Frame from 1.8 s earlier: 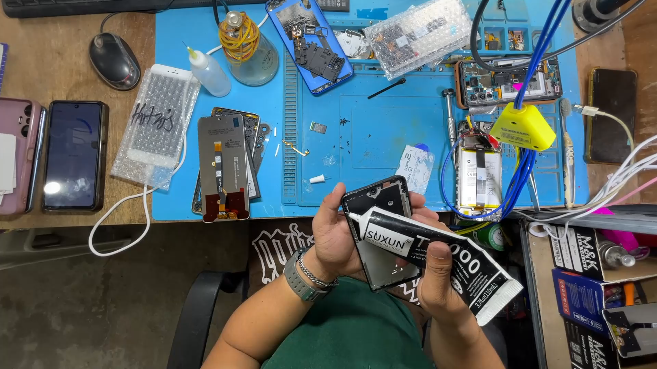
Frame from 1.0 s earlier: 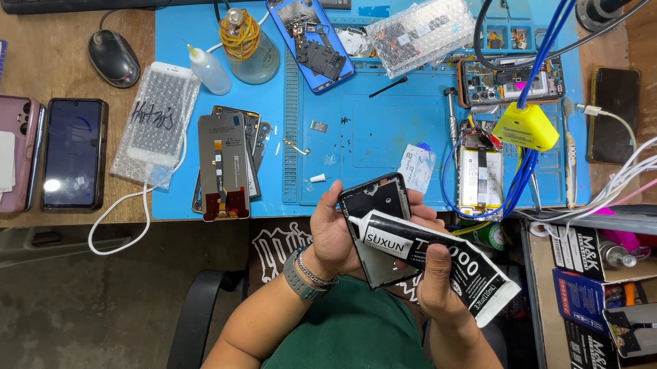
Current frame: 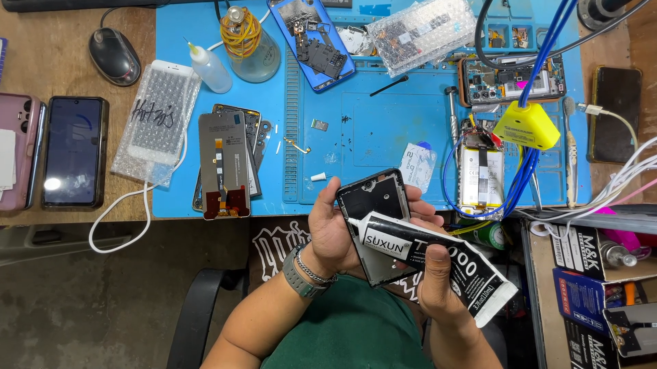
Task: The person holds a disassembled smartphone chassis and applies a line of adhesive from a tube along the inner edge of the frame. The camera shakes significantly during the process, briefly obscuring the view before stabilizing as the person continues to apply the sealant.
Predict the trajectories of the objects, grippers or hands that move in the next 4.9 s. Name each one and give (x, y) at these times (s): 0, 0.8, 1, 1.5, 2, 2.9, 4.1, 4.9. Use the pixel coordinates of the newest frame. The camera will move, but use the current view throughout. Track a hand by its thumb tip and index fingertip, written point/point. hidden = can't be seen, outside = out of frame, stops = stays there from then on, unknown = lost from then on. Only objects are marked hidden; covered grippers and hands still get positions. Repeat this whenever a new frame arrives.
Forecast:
black and silver phone chassis: (380, 227) (377, 224) (377, 224) (374, 222) (372, 220) (369, 216) (365, 212) (359, 206)
left hand: (335, 179)/(418, 194) (331, 177)/(416, 190) (330, 176)/(416, 189) (327, 176)/(412, 187) (324, 175)/(410, 185) (321, 171)/(406, 178) (316, 168)/(403, 175) (307, 164)/(397, 169)
right hand: (433, 243)/(405, 224) (433, 246)/(416, 227) (432, 245)/(414, 229) (430, 248)/(413, 232) (430, 248)/(410, 233) (432, 250)/(413, 234) (428, 254)/(409, 236) (429, 254)/(410, 240)

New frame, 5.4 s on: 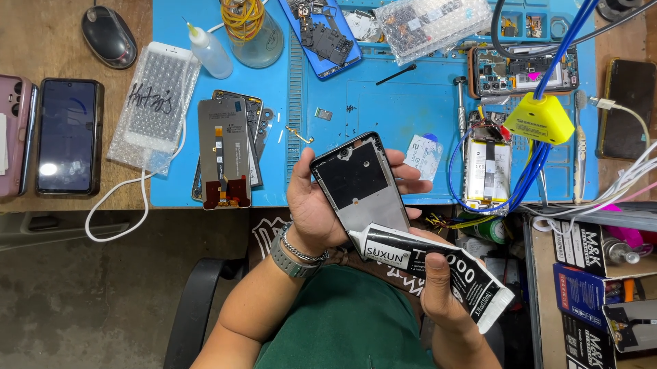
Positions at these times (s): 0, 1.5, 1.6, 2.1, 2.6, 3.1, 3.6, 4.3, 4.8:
black and silver phone chassis: (360, 194) (350, 183) (349, 182) (345, 178) (341, 175) (337, 173) (332, 170) (326, 168) (322, 165)
left hand: (307, 151)/(401, 156) (287, 145)/(387, 143) (286, 145)/(385, 142) (280, 141)/(381, 137) (275, 140)/(376, 133) (266, 139)/(369, 128) (261, 137)/(362, 126) (251, 134)/(353, 119) (245, 133)/(349, 116)

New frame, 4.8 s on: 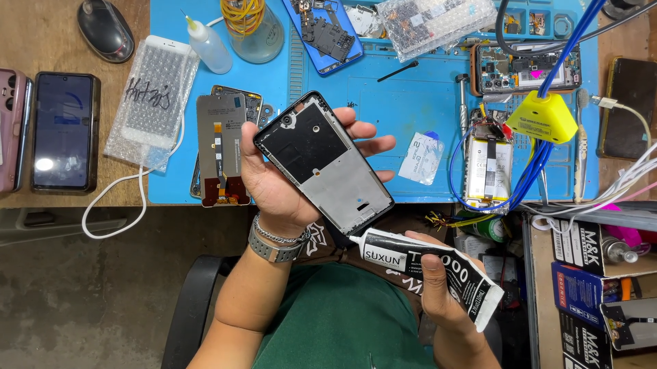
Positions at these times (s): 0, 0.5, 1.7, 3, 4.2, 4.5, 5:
black and white adhesive tube: (430, 266) (431, 266) (436, 266) (445, 263) (452, 263) (455, 262) (459, 260)
right hand: (426, 251)/(411, 239) (428, 251)/(413, 238) (432, 252)/(417, 239) (436, 249)/(426, 233) (448, 245)/(435, 232) (451, 245)/(440, 230) (457, 244)/(441, 230)

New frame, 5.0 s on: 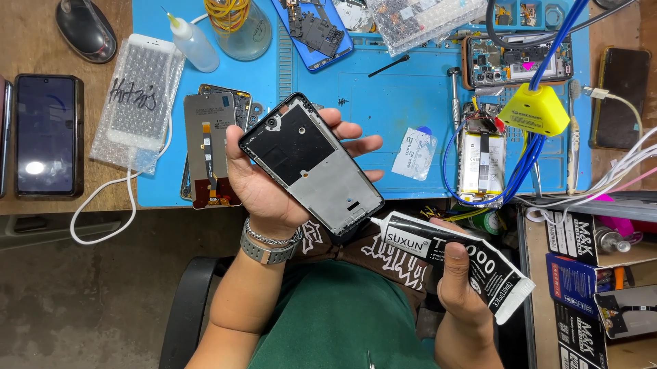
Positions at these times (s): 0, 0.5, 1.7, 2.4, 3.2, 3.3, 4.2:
black and silver phone chassis: (311, 164) (310, 165) (311, 166) (313, 165) (382, 196) (385, 197) (402, 210)
black and white adhesive tube: (454, 256) (458, 255) (468, 252) (474, 250) (513, 235) (513, 236) (525, 253)
left hand: (232, 132)/(335, 115) (229, 131)/(334, 116) (232, 132)/(334, 118) (234, 132)/(336, 117) (347, 141)/(410, 148) (344, 148)/(412, 154) (344, 165)/(404, 184)
right hand: (451, 240)/(435, 226) (458, 239)/(439, 229) (468, 235)/(452, 228) (475, 231)/(454, 225) (531, 229)/(484, 207) (532, 228)/(483, 206) (525, 246)/(504, 219)

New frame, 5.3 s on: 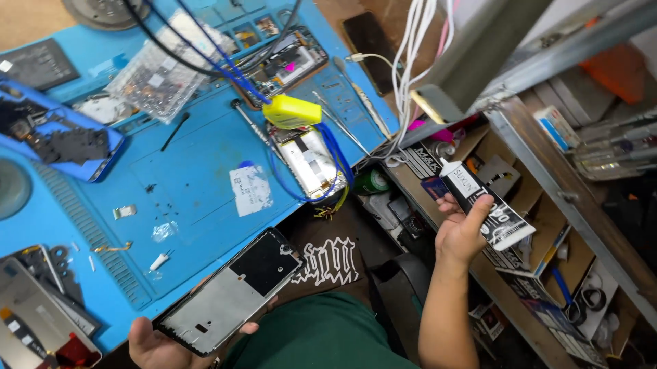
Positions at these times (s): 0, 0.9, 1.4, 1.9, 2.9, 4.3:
black and silver phone chassis: hidden hidden (247, 292) (297, 255) (294, 261) (293, 262)
black and white adhesive tube: (485, 205) (462, 207) (473, 214) (365, 298) (322, 296) (317, 286)
right hand: (490, 197)/(458, 195) (457, 198)/(458, 213) (475, 204)/(453, 206) (359, 295)/(325, 279) (301, 294)/(286, 280) (296, 284)/(291, 272)

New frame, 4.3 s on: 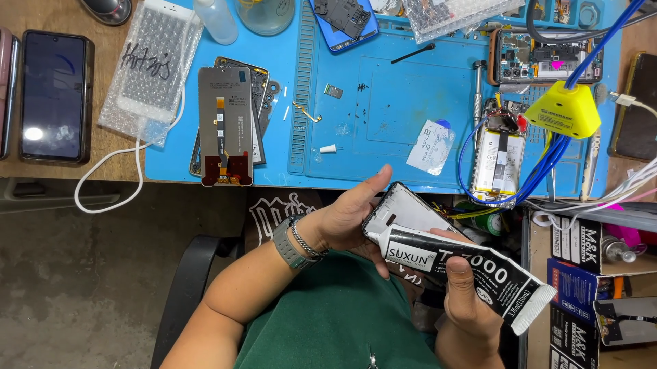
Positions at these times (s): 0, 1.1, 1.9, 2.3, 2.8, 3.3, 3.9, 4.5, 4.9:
black and silver phone chassis: (419, 230) (416, 227) (409, 221) (386, 216) (409, 139) (408, 153) stops
black and white adhesive tube: (464, 270) (527, 269) (529, 269) (548, 279) (545, 278) (523, 270) (468, 264) (380, 260) (345, 245)
left hand: (385, 169)/(428, 232) (370, 168)/(413, 215) (359, 165)/(413, 209) (333, 172)/(392, 193) (378, 137)/(416, 127) (382, 193)/(403, 195) (306, 237)/(309, 236) (175, 212)/(190, 207) (142, 177)/(138, 167)
right hand: (453, 254)/(439, 239) (546, 263)/(500, 238) (544, 263)/(502, 239) (563, 279)/(526, 242) (558, 277)/(522, 245) (533, 266)/(493, 240) (481, 266)/(452, 239) (383, 260)/(359, 238) (340, 248)/(328, 225)

